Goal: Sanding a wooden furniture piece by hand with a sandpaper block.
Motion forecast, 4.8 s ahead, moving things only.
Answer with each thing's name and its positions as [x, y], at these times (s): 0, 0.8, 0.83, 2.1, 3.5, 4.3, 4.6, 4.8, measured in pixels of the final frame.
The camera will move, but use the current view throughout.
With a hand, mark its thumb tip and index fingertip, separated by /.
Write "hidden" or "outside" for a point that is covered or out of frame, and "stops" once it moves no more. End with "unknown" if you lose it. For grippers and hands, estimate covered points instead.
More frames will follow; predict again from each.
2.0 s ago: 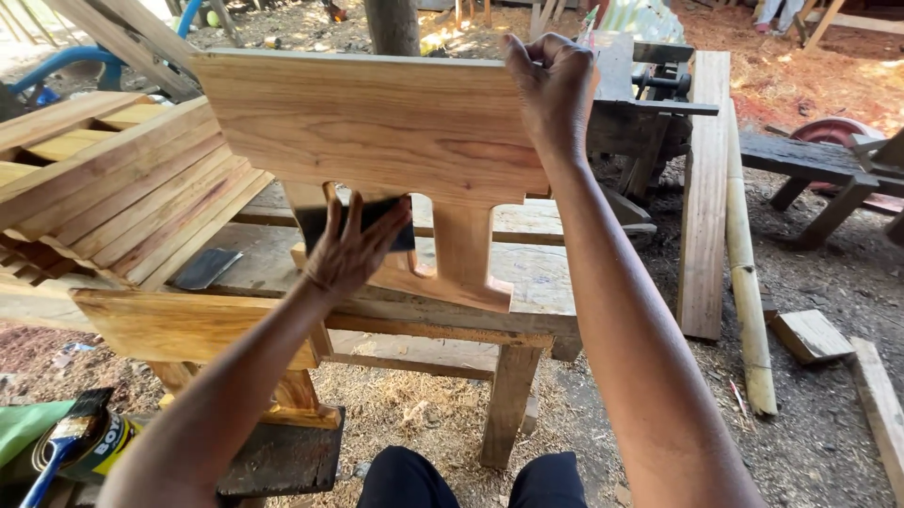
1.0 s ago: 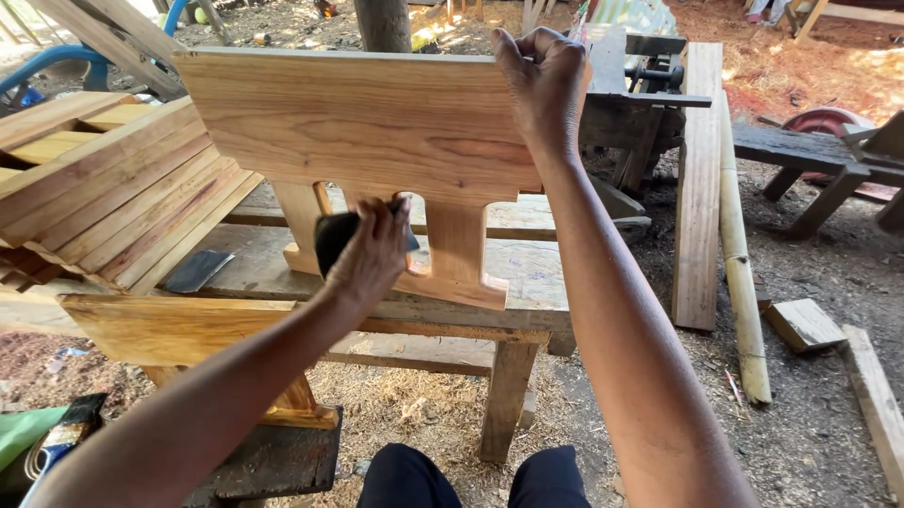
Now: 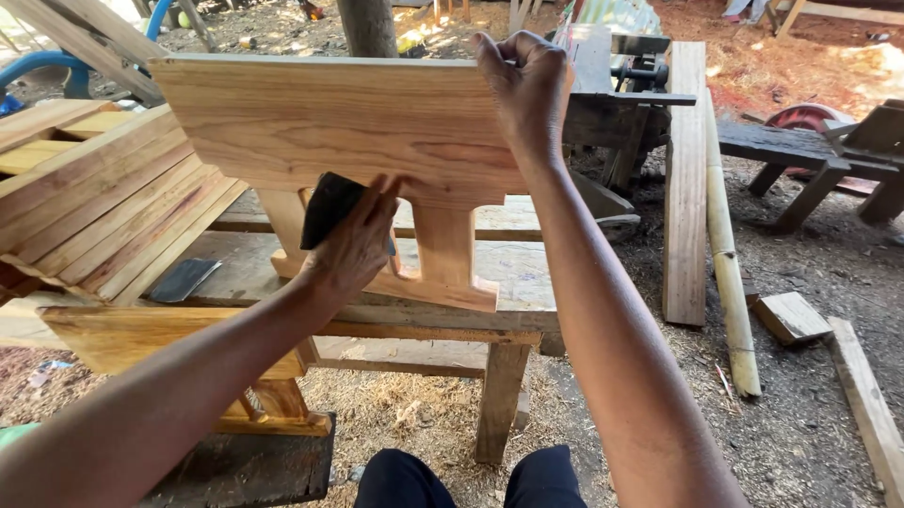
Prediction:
dark folded sandpaper: [339, 214] [344, 248] [349, 262] [338, 239] [337, 250] [340, 266] [338, 319] [376, 303]
left hand: [341, 243]/[352, 224] [357, 270]/[372, 258] [365, 280]/[382, 263] [377, 265]/[395, 238] [353, 269]/[396, 248] [348, 284]/[391, 245] [341, 338]/[379, 295] [374, 315]/[409, 272]

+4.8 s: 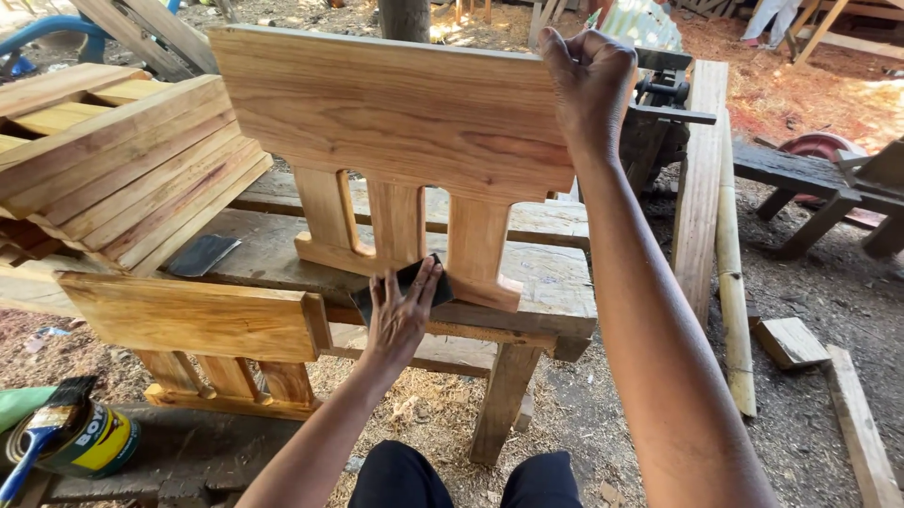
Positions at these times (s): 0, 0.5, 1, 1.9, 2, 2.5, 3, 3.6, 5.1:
dark folded sandpaper: [401, 292] [412, 293] [380, 291] [393, 294] [414, 293] [405, 294] [368, 265] [376, 279] [420, 300]
left hand: [398, 304]/[437, 265] [424, 301]/[433, 261] [396, 298]/[427, 269] [417, 297]/[442, 272] [422, 300]/[444, 274] [426, 301]/[442, 270] [400, 280]/[427, 255] [392, 292]/[423, 265] [430, 304]/[436, 298]

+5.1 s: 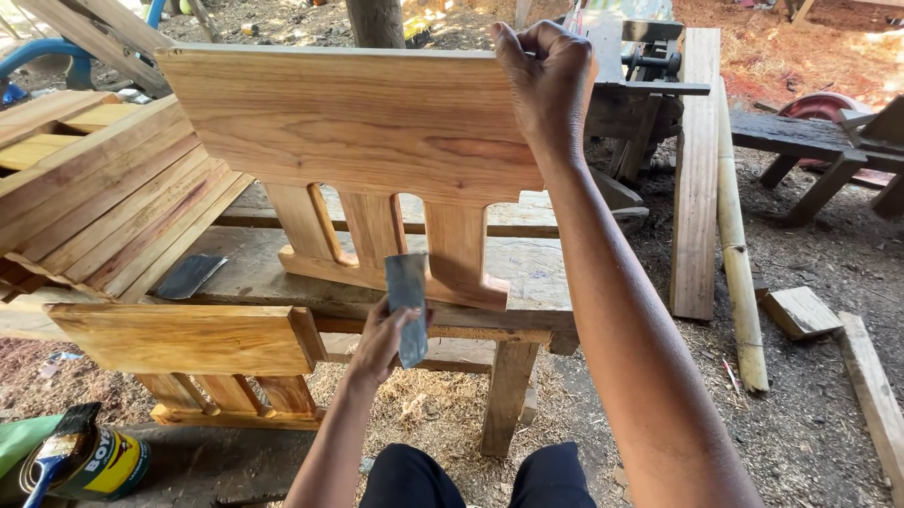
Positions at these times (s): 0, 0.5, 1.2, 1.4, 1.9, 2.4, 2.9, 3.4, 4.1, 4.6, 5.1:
dark folded sandpaper: [407, 303] [401, 277] [420, 273] [421, 275] [422, 280] [411, 249] [420, 271] [421, 271] [414, 259] [418, 245] [410, 251]
left hand: [416, 307]/[424, 300] [407, 293]/[410, 302] [439, 274]/[426, 255] [423, 274]/[427, 271] [421, 268]/[429, 266] [415, 261]/[409, 254] [416, 279]/[413, 260] [421, 265]/[424, 276] [414, 276]/[419, 273] [417, 266]/[416, 266] [403, 268]/[405, 280]

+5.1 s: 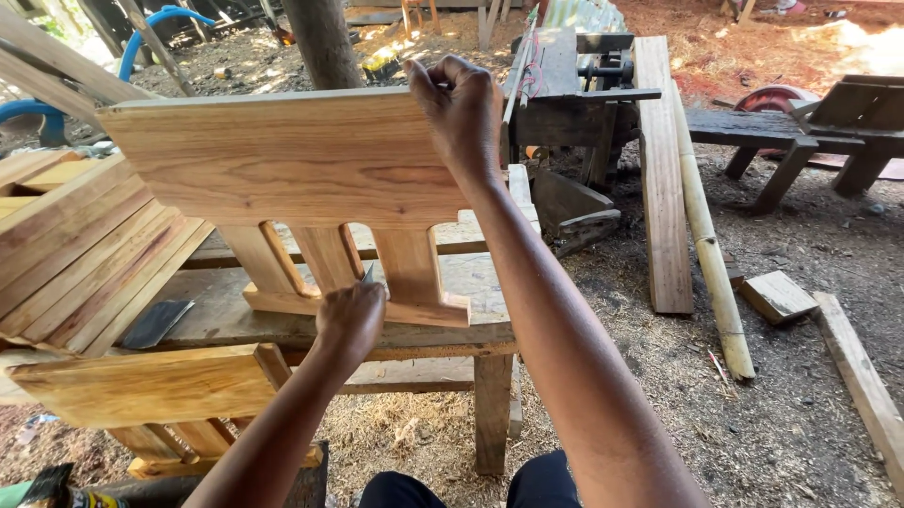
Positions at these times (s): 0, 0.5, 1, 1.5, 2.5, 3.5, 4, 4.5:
dark folded sandpaper: [370, 279] [373, 280] [377, 280] [378, 287] [380, 279] [378, 308] [377, 282] [381, 280]
left hand: [364, 298]/[367, 309] [367, 306]/[377, 289] [372, 319]/[366, 309] [373, 304]/[368, 286] [379, 304]/[379, 295] [393, 327]/[386, 329] [375, 318]/[375, 302] [357, 312]/[358, 298]

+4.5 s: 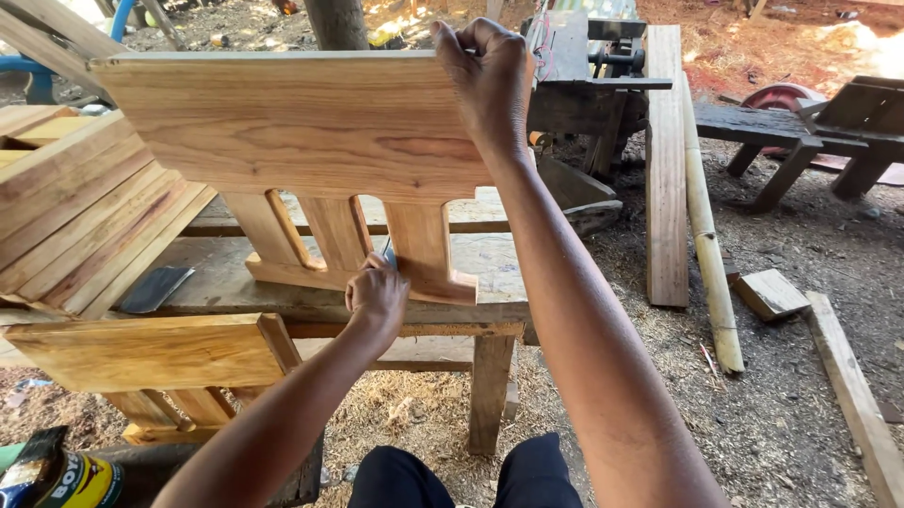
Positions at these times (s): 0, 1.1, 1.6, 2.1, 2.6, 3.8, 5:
dark folded sandpaper: [388, 258] [379, 242] [375, 215] [371, 211] [369, 293] [403, 302] [429, 322]
left hand: [363, 290]/[364, 276] [358, 263]/[358, 240] [327, 235]/[325, 232] [335, 242]/[335, 219] [356, 325]/[364, 289] [384, 321]/[383, 275] [429, 358]/[409, 300]

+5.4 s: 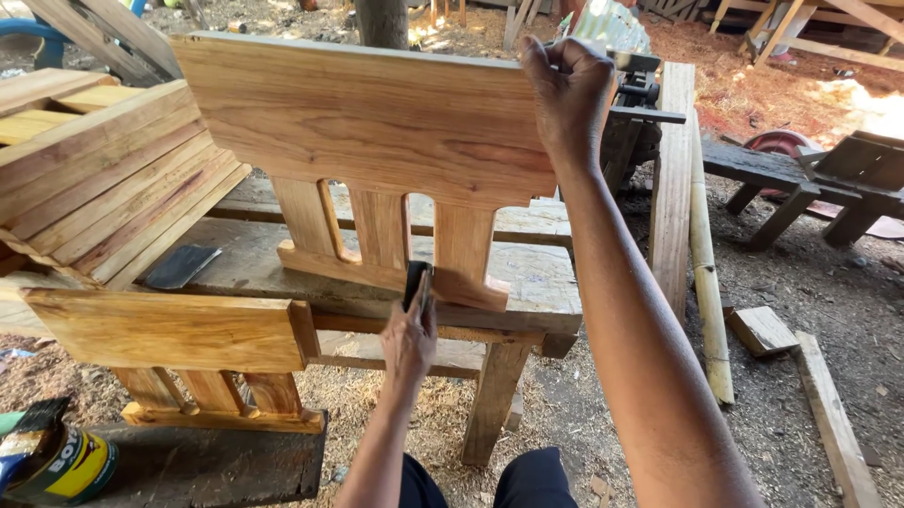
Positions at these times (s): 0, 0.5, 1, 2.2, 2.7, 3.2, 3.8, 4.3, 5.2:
dark folded sandpaper: [418, 288] [423, 296] [423, 290] [423, 267] [421, 262] [416, 276] [422, 264] [417, 264] [415, 270]
left hand: [429, 298]/[424, 272] [428, 291]/[432, 311] [427, 283]/[437, 298] [423, 282]/[410, 270] [408, 281]/[405, 265] [405, 295]/[405, 271] [415, 279]/[419, 260] [418, 285]/[400, 290] [410, 293]/[421, 266]

